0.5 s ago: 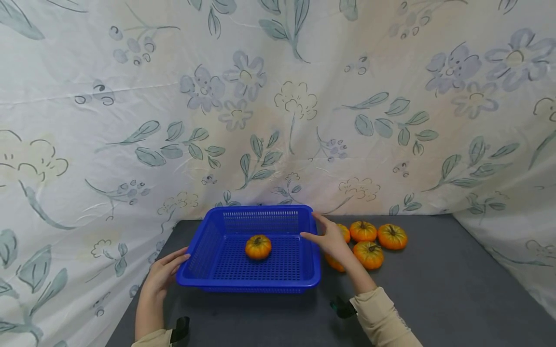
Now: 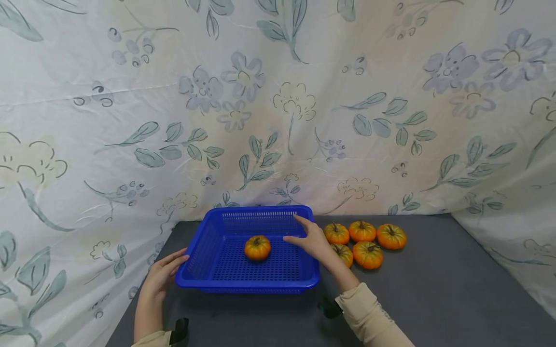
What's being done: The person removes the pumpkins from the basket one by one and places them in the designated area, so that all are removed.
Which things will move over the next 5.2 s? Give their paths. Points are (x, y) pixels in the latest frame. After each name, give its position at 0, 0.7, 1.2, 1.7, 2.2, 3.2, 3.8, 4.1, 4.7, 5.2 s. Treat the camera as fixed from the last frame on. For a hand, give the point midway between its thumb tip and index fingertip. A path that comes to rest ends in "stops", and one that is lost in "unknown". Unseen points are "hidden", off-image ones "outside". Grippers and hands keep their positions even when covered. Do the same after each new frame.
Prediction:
small orange pumpkin: (257, 249) (257, 249) (257, 249) (257, 249) (257, 248) (252, 257) (250, 259) (249, 257) (252, 250) (258, 245)
right hand: (291, 226) (276, 234) (267, 240) (264, 244) (261, 245) (256, 253) (253, 256) (254, 253) (258, 246) (263, 240)

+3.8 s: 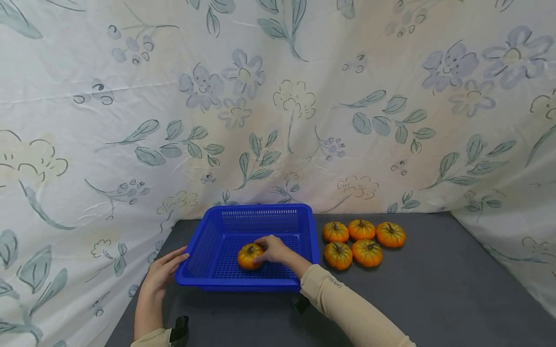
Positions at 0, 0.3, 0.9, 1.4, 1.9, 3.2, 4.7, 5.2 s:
small orange pumpkin: (251, 256) (250, 254) (253, 247) (259, 242) (267, 238) (319, 224) (394, 239) (406, 247)
small orange pumpkin: (367, 254) (367, 254) (367, 254) (367, 254) (367, 254) (367, 254) (371, 253) (378, 254)
right hand: (254, 253) (255, 250) (259, 243) (264, 237) (273, 233) (328, 221) (405, 238) (420, 244)

